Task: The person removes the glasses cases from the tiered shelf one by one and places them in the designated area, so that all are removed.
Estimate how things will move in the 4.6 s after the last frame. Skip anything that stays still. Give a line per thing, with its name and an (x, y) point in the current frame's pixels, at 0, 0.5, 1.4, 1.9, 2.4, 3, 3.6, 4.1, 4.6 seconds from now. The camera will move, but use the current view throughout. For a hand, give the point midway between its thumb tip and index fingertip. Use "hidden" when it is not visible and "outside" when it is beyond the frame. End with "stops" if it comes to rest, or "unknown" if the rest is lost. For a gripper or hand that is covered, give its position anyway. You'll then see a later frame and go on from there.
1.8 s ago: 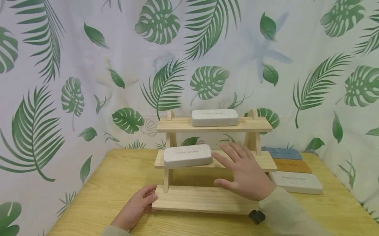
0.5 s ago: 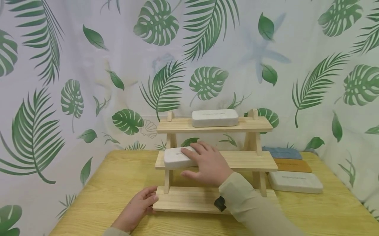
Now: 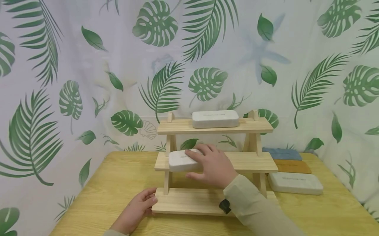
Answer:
white glasses case: (192, 159) (198, 161) (215, 162) (225, 163) (241, 164) (271, 169) (299, 175) (302, 190) (299, 195)
right hand: (191, 159) (199, 159) (215, 161) (225, 162) (242, 164) (269, 168) (294, 171) (295, 186) (291, 190)

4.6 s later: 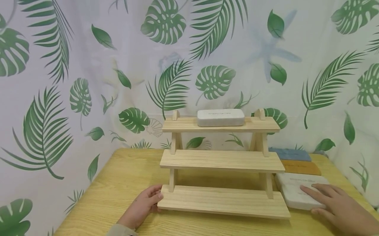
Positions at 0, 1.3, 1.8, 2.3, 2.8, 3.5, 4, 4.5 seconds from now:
right hand: (299, 192) (299, 196) (295, 183) (289, 167) (274, 153) (250, 135) (235, 123) (221, 118)

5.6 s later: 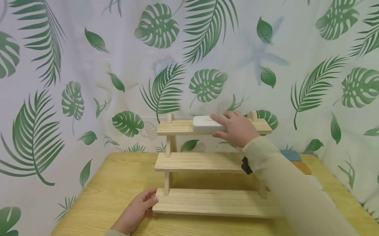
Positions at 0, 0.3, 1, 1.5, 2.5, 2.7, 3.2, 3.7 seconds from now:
white glasses case: (216, 125) (218, 127) (234, 140) (254, 156) (295, 195) (302, 200) (311, 212) (312, 219)
right hand: (215, 125) (218, 128) (234, 140) (255, 155) (290, 190) (296, 196) (302, 205) (302, 214)

